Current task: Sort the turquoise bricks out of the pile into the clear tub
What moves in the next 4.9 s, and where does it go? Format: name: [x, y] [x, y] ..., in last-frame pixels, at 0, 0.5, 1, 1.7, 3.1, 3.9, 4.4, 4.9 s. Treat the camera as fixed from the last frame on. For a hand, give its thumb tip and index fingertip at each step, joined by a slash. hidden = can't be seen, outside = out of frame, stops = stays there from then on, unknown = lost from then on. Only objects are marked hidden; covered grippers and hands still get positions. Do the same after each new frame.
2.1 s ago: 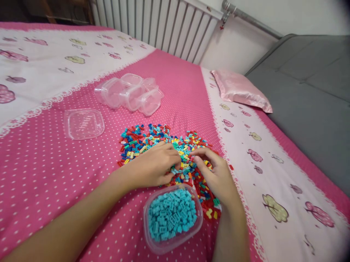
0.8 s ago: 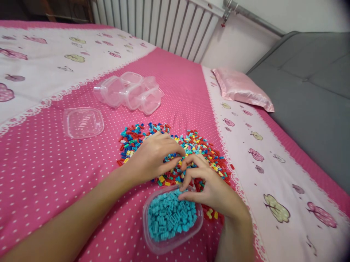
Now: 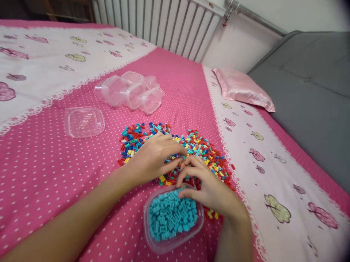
small turquoise brick: hidden [186, 166] [186, 171] [189, 188] hidden hidden hidden hidden
left hand: [184, 159]/[185, 159] [188, 170]/[187, 163] [188, 175]/[187, 164] [182, 167]/[184, 161] [167, 156]/[167, 157] [157, 167]/[156, 162] [172, 157]/[175, 158] [186, 180]/[186, 173]
right hand: [175, 195]/[177, 189] [186, 168]/[192, 169] [184, 172]/[186, 173] [189, 188]/[196, 192] [179, 194]/[184, 195] [189, 164]/[191, 168] [190, 161]/[189, 159] [185, 177]/[187, 178]

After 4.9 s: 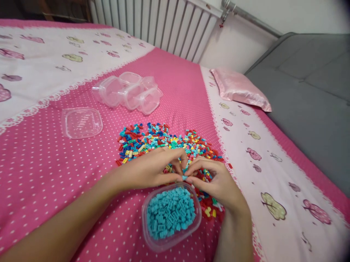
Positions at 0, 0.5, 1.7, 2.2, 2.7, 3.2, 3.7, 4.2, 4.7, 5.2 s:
small turquoise brick: hidden hidden hidden hidden hidden hidden [180, 171] [185, 186] hidden hidden
left hand: [183, 179]/[184, 172] [173, 189]/[175, 185] [169, 158]/[168, 160] [169, 164]/[171, 163] [166, 161]/[169, 163] [172, 165]/[179, 161] [180, 172]/[184, 167] [182, 185]/[184, 182] [178, 171]/[176, 174] [182, 178]/[174, 179]
right hand: [183, 176]/[185, 178] [184, 195]/[189, 194] [184, 183]/[189, 190] [187, 162]/[183, 165] [186, 164]/[180, 165] [182, 165]/[180, 165] [178, 172]/[182, 171] [182, 190]/[189, 188] [186, 183]/[189, 181] [181, 180]/[178, 177]

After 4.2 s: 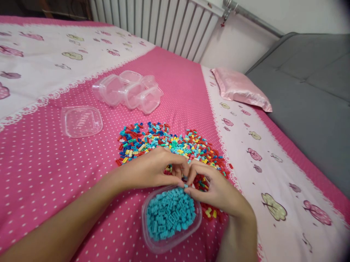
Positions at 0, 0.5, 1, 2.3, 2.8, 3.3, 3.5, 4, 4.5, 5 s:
left hand: [182, 185]/[185, 182] [179, 171]/[177, 174] [182, 178]/[175, 179] [179, 197]/[181, 199] [175, 194]/[177, 198] [175, 192]/[181, 197] [174, 193]/[181, 196] [172, 158]/[173, 162] [179, 171]/[178, 169] [179, 169]/[177, 169]
right hand: [183, 190]/[190, 189] [186, 183]/[189, 181] [182, 180]/[179, 177] [184, 191]/[188, 193] [183, 191]/[186, 190] [184, 186]/[188, 187] [184, 184]/[189, 185] [186, 184]/[192, 185] [196, 166]/[194, 165] [190, 168]/[187, 166]

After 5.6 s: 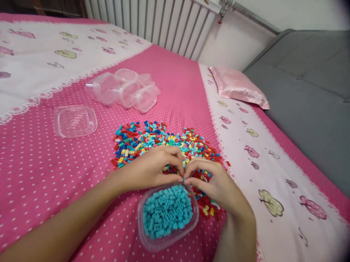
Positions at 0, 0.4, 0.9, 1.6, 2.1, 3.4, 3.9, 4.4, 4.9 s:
left hand: [184, 180]/[183, 181] [181, 164]/[176, 169] [178, 186]/[170, 186] [179, 187]/[172, 187] [180, 187]/[174, 188] [141, 157]/[141, 157] [142, 151]/[146, 154] [159, 191]/[159, 190] [153, 201]/[159, 201]
right hand: [181, 178]/[184, 181] [183, 195]/[191, 194] [186, 196]/[191, 197] [185, 193]/[186, 189] [179, 190]/[178, 186] [176, 191]/[177, 191] [175, 195]/[176, 192] [179, 185]/[179, 190] [180, 182]/[180, 188]

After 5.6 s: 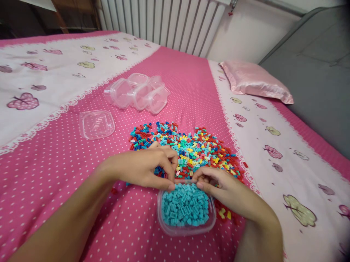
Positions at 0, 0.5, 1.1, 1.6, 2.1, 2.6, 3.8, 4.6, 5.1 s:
small turquoise brick: hidden hidden hidden hidden hidden hidden [195, 178] [195, 184] [195, 188]
left hand: [176, 192]/[169, 194] [178, 191]/[162, 199] [177, 181]/[166, 190] [164, 152]/[166, 154] [181, 163]/[181, 163] [181, 164]/[180, 167] [175, 194]/[192, 199] [175, 194]/[180, 185] [175, 194]/[178, 188]
right hand: [193, 181]/[193, 187] [192, 181]/[193, 186] [192, 182]/[193, 186] [195, 192]/[197, 195] [198, 174]/[190, 175] [200, 167]/[193, 168] [193, 183]/[196, 182] [194, 187]/[200, 186] [193, 191]/[196, 189]

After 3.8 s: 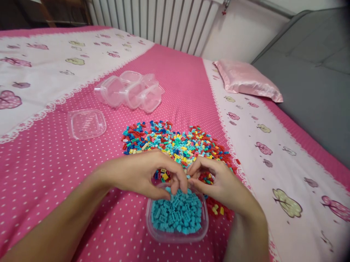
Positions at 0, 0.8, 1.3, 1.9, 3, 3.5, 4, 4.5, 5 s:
small turquoise brick: [188, 177] [188, 183] [188, 187] hidden hidden hidden hidden hidden hidden
left hand: [167, 194]/[184, 199] [168, 193]/[172, 185] [168, 194]/[171, 187] [172, 192]/[175, 191] [174, 197]/[182, 203] [172, 160]/[175, 165] [174, 158]/[176, 156] [173, 160]/[172, 161] [176, 167]/[174, 167]
right hand: [186, 182]/[189, 181] [187, 186]/[192, 184] [186, 190]/[189, 188] [194, 200]/[190, 198] [191, 198]/[194, 192] [192, 179]/[193, 178] [193, 155]/[189, 155] [179, 164]/[179, 161] [189, 161]/[188, 160]

